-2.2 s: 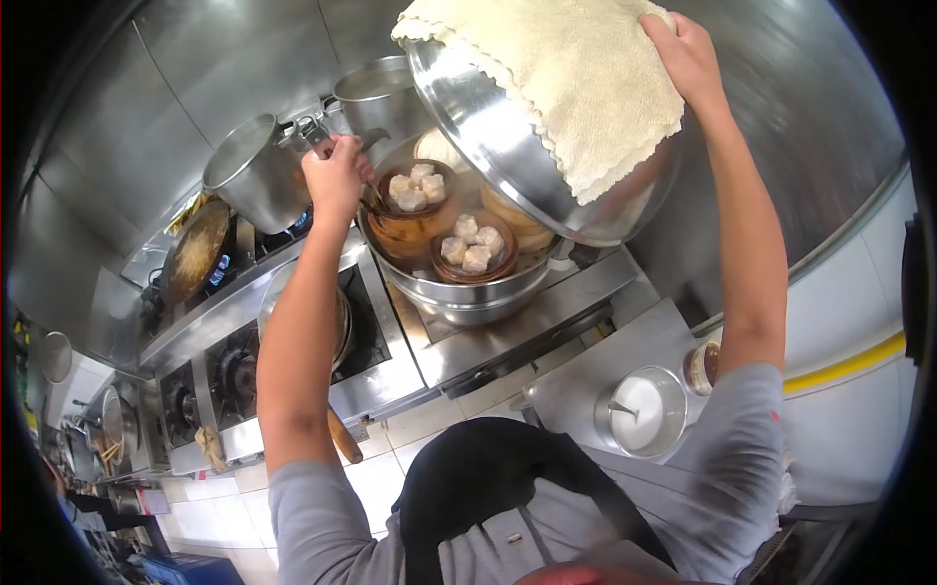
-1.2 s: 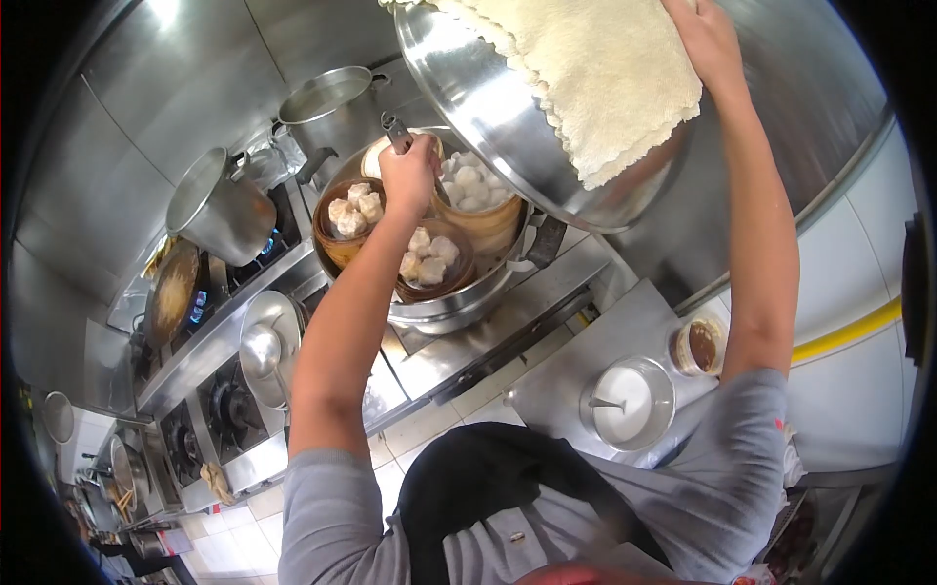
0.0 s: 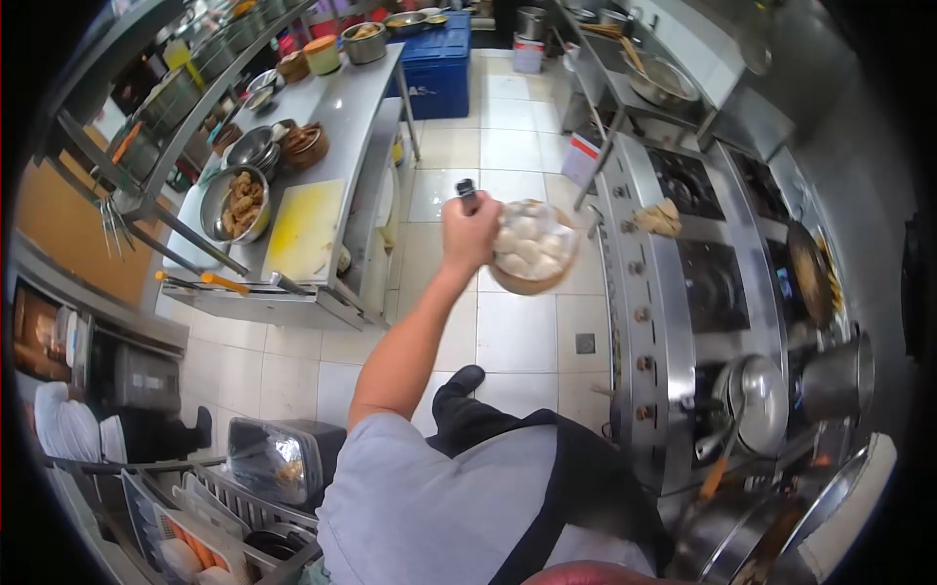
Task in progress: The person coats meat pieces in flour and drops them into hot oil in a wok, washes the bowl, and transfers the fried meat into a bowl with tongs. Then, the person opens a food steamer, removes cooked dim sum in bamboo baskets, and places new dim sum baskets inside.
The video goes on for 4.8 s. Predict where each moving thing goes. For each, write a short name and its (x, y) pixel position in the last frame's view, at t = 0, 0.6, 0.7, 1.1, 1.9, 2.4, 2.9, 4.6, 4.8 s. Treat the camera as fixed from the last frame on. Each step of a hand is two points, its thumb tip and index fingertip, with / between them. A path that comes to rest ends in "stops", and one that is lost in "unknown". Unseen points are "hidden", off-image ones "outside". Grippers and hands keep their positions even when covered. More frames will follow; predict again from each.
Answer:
domed steel steamer lid: (820, 519) (834, 425) (837, 426) (827, 519) hidden hidden hidden hidden hidden
cream cloth: (852, 505) (869, 408) (872, 410) hidden hidden hidden hidden hidden hidden
metal tongs: (473, 212) (347, 82) (390, 93) (586, 241) hidden outside outside (857, 486) (835, 398)
light bamboo basket of round dumplings: (531, 246) (321, 80) (314, 70) stops
light bamboo basket of round dumplings: outside outside outside outside outside outside outside (805, 557) (795, 500)
left hand: (495, 202)/(490, 223) (356, 68)/(357, 81) (401, 81)/(397, 93) (607, 245)/(593, 252) unknown

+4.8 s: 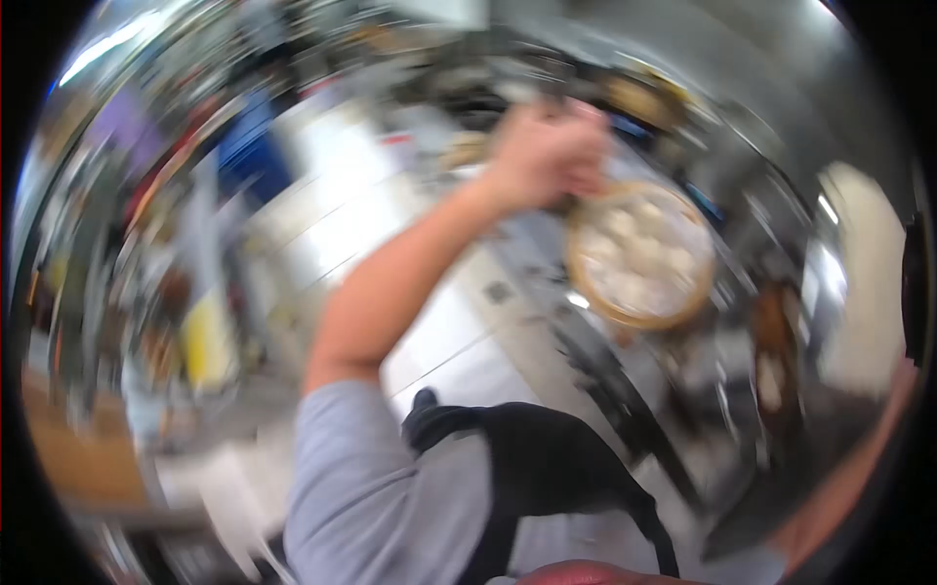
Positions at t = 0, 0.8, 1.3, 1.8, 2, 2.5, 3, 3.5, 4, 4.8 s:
domed steel steamer lid: (837, 285) (540, 67) (595, 77) (871, 416) (860, 465) (840, 482) (847, 494) (848, 474) (857, 361) (604, 192)
cream cloth: (867, 278) (537, 12) (588, 18) hidden hidden hidden hidden hidden (896, 370) (573, 167)
metal tongs: (556, 124) (155, 232) (246, 215) (615, 211) (814, 229) (830, 255) (862, 319) (830, 322) (789, 175) (439, 159)
light bamboo basket of round dumplings: (638, 253) (181, 231) hidden hidden hidden hidden hidden hidden hidden hidden
dark bamboo basket of siu mai: (789, 308) (789, 308) (789, 308) (789, 308) (789, 308) (790, 309) (818, 371) (783, 374) stops
left hand: (591, 146)/(576, 155) (155, 224)/(162, 228) (248, 205)/(253, 216) (635, 212)/(618, 223) (826, 230)/(814, 239) (842, 261)/(836, 267) (875, 321)/(870, 322) (844, 326)/(837, 328) (811, 189)/(804, 201) (449, 146)/(444, 157)

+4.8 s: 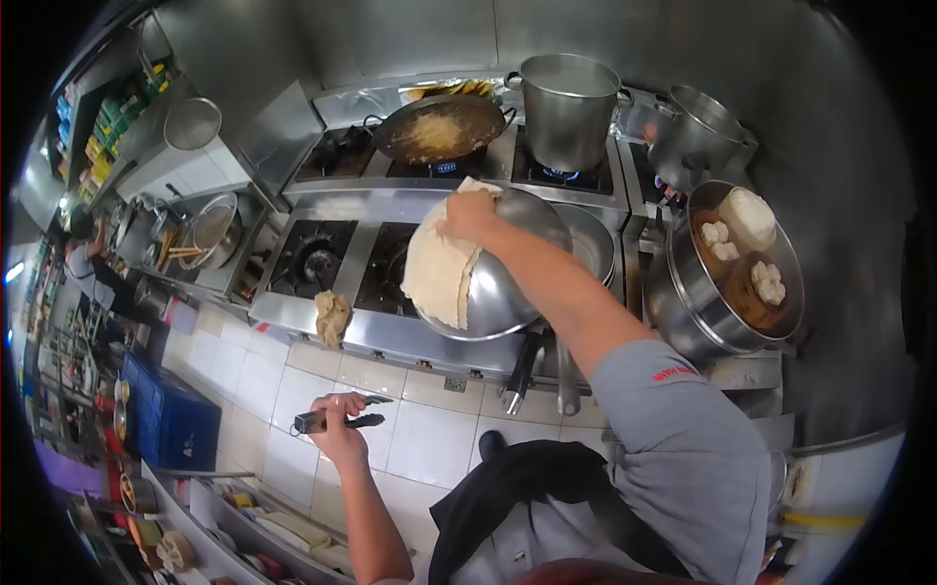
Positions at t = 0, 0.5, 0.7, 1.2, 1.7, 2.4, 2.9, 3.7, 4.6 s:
metal tongs: (340, 417) (526, 246) (702, 203) (736, 191) (752, 183) (720, 204) (741, 180) (771, 214) (797, 241)
dark bamboo basket of siu mai: (717, 241) (717, 241) (717, 241) (719, 243) (737, 228) (727, 246) (759, 227) (772, 266) (772, 266)
left hand: (335, 396)/(340, 408) (526, 224)/(521, 244) (716, 167)/(707, 182) (750, 191)/(745, 202) (762, 182)/(759, 193) (730, 190)/(725, 217) (755, 159)/(755, 177) (782, 209)/(777, 221) (809, 230)/(804, 238)
right hand: (443, 229)/(458, 212) (527, 267)/(532, 239) (656, 317)/(661, 306) (753, 367)/(751, 356) (779, 307)/(785, 301) (733, 294)/(749, 257) (822, 291)/(837, 270) (796, 317)/(801, 301) (842, 336)/(848, 325)

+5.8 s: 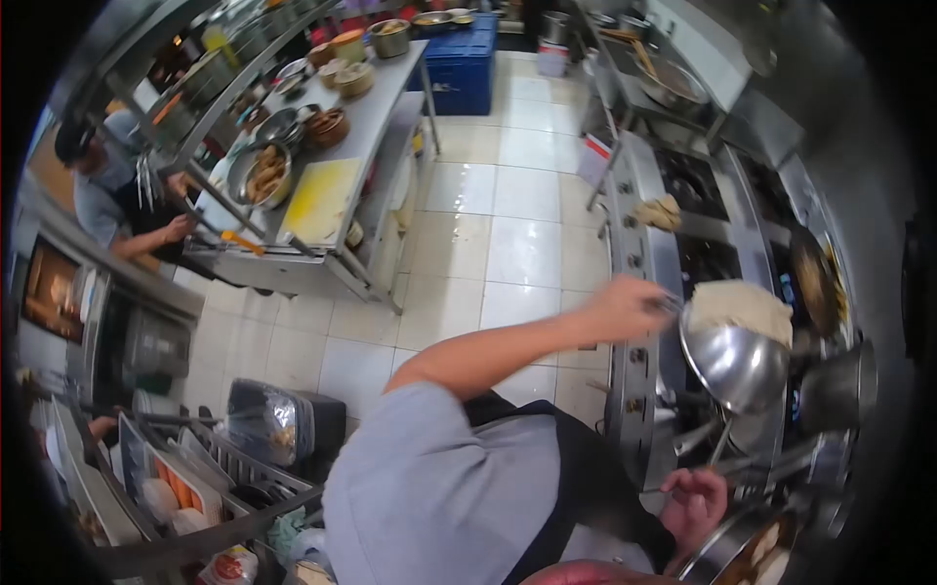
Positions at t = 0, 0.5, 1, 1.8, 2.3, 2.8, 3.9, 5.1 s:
metal tongs: (662, 306) (318, 146) (286, 103) (296, 104) (298, 94) (341, 73) hidden outside
bamboo basket of chicken feet: (328, 126) (328, 126) (328, 126) (327, 121) (334, 117) (389, 118) hidden outside
bamboo basket of white har gow: (307, 114) (307, 114) (307, 114) (304, 115) (324, 74) (476, 100) outside outside
left hand: (662, 317)/(655, 307) (313, 127)/(318, 135) (284, 95)/(291, 100) (299, 98)/(303, 100) (304, 88)/(305, 92) (353, 62)/(347, 71) unknown
right hand: (700, 500)/(707, 476) (497, 282)/(500, 283) (414, 126)/(418, 130) (311, 105)/(315, 108) (337, 66)/(340, 69) (498, 101)/(503, 103) outside unknown

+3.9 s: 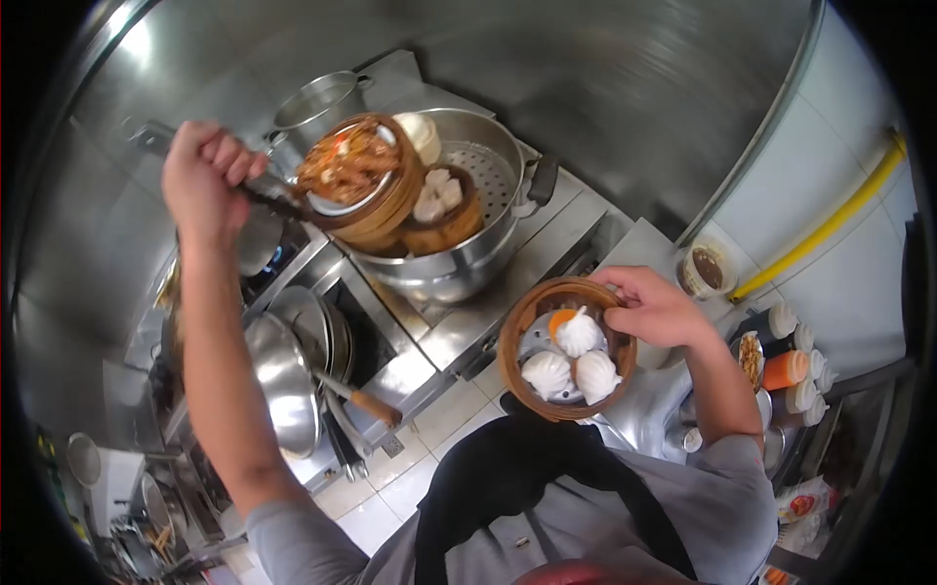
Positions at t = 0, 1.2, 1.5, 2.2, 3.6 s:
metal tongs: (227, 173) (430, 110) (325, 58) (333, 170) (264, 165)
dark bamboo basket of siu mai: (438, 203) (438, 203) (438, 203) (431, 202) (355, 174)
bamboo basket of chicken feet: (356, 175) (484, 154) (484, 154) hidden hidden
bamboo basket of white har gow: (567, 348) (590, 161) (473, 120) (471, 154) (471, 154)
left hand: (208, 123)/(197, 163) (439, 93)/(433, 106) (334, 33)/(328, 49) (339, 152)/(339, 170) (259, 137)/(265, 153)
right hand: (604, 319)/(579, 297) (622, 134)/(611, 122) (492, 91)/(477, 90) (456, 116)/(446, 118) (465, 211)/(450, 193)

